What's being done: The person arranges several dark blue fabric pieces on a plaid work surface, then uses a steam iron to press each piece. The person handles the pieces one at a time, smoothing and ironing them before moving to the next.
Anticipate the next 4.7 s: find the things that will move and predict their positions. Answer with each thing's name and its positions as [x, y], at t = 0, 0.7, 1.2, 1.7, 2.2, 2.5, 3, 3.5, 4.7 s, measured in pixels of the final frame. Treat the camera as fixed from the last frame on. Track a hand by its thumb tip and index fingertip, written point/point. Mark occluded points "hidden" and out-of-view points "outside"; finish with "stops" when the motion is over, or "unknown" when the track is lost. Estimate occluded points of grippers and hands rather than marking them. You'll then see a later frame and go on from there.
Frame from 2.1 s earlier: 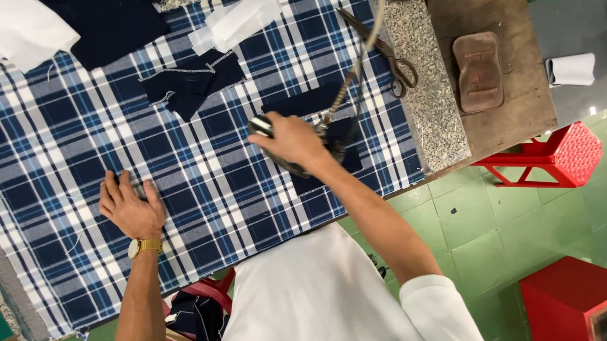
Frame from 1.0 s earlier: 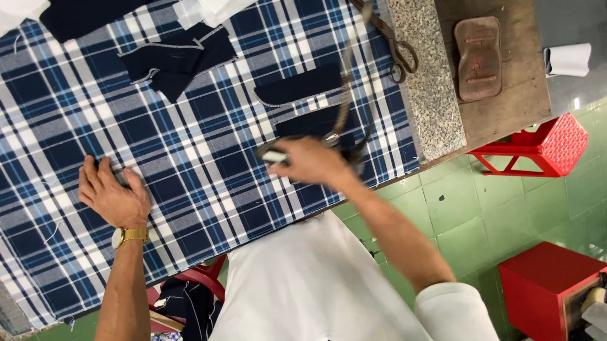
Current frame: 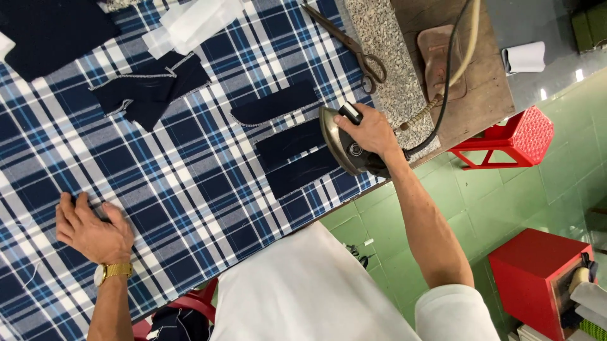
steam iron: [351, 144] [286, 129] [333, 134] [350, 153] [360, 146] [360, 142] [289, 144] [270, 125] [260, 144]
left hand: [104, 202]/[86, 193] [103, 207]/[84, 196] [103, 205]/[84, 196] [237, 151]/[222, 134] [283, 148]/[274, 122] [244, 155]/[227, 133] [123, 202]/[99, 194] [120, 207]/[97, 197] [118, 209]/[94, 200]
right hand: [335, 119]/[353, 111] [257, 104]/[273, 102] [319, 105]/[334, 112] [347, 123]/[360, 130] [351, 117]/[364, 124] [346, 118]/[359, 123] [257, 131]/[269, 123] [245, 103]/[257, 104] [218, 129]/[240, 129]

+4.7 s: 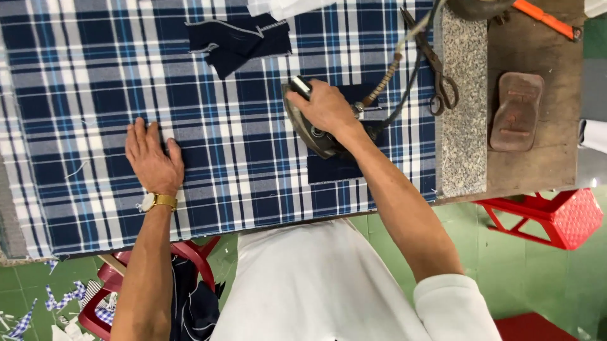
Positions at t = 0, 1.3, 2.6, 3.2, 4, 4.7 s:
steam iron: [318, 123] [297, 179] [324, 122] [390, 140] [406, 158] [428, 148]
curved navy fabric piece: [345, 96] [345, 96] [345, 96] [345, 96] [345, 96] [388, 69]
left hand: [171, 138]/[154, 123] [169, 137]/[156, 122] [169, 137]/[155, 121] [167, 139]/[153, 124] [267, 109]/[261, 96] [376, 42]/[377, 40]
right hand: [286, 96]/[304, 104] [260, 201]/[260, 181] [299, 94]/[317, 95] [384, 107]/[393, 117] [397, 131]/[408, 141] [411, 127]/[416, 132]

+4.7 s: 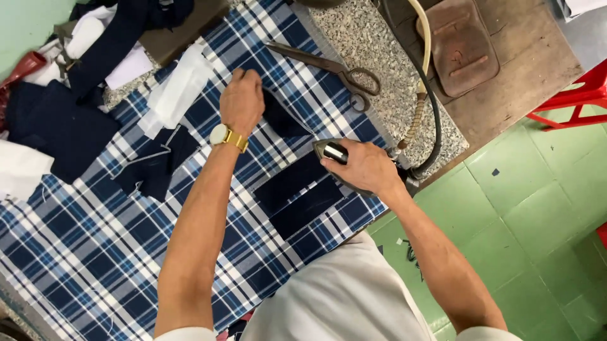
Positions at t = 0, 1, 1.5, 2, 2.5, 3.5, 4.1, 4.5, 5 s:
steam iron: [353, 166] [284, 189] [204, 200] [291, 169] [275, 214] [319, 201] [381, 171] [387, 165] [390, 161]
curved navy fabric piece: [277, 114] [245, 149] stops
rectangular navy fabric strip: [289, 183] [289, 183] [289, 183] [289, 183] [289, 183] [289, 183] [289, 183] [296, 173] [314, 198]
left hand: [258, 90]/[257, 87] [180, 257]/[162, 252] [179, 260]/[162, 252] [170, 247]/[165, 246] [168, 249]/[164, 250] [167, 249]/[162, 249] [254, 199]/[242, 190] [277, 184]/[272, 182] [302, 213]/[299, 206]
right hand: [320, 161]/[338, 153] [252, 181]/[273, 165] [159, 206]/[190, 191] [262, 147]/[294, 155] [249, 231]/[272, 212] [285, 199]/[306, 187] [355, 154]/[380, 158] [359, 161]/[379, 156] [360, 161]/[375, 150]

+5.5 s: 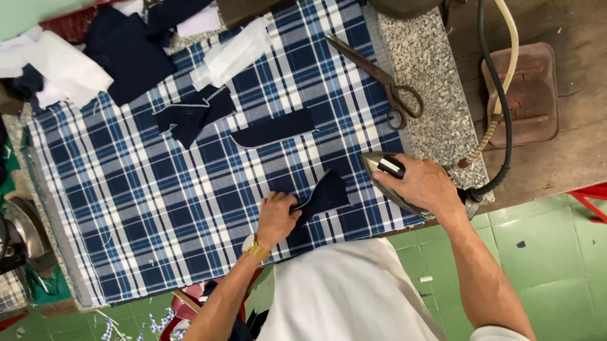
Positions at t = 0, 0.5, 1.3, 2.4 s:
steam iron: [402, 183] [400, 184] [400, 187] [341, 189]
curved navy fabric piece: [273, 129] [273, 129] [250, 113] [178, 101]
rectangular navy fabric strip: [321, 194] [298, 133] [256, 116] [179, 102]
rectangular navy fabric strip: [321, 201] [300, 141] [257, 120] [179, 103]
left hand: [300, 210]/[297, 205] [286, 149]/[284, 137] [231, 118]/[230, 108] [245, 192]/[232, 181]
right hand: [373, 178]/[391, 171] [375, 177]/[392, 170] [373, 177]/[391, 170] [313, 196]/[329, 177]

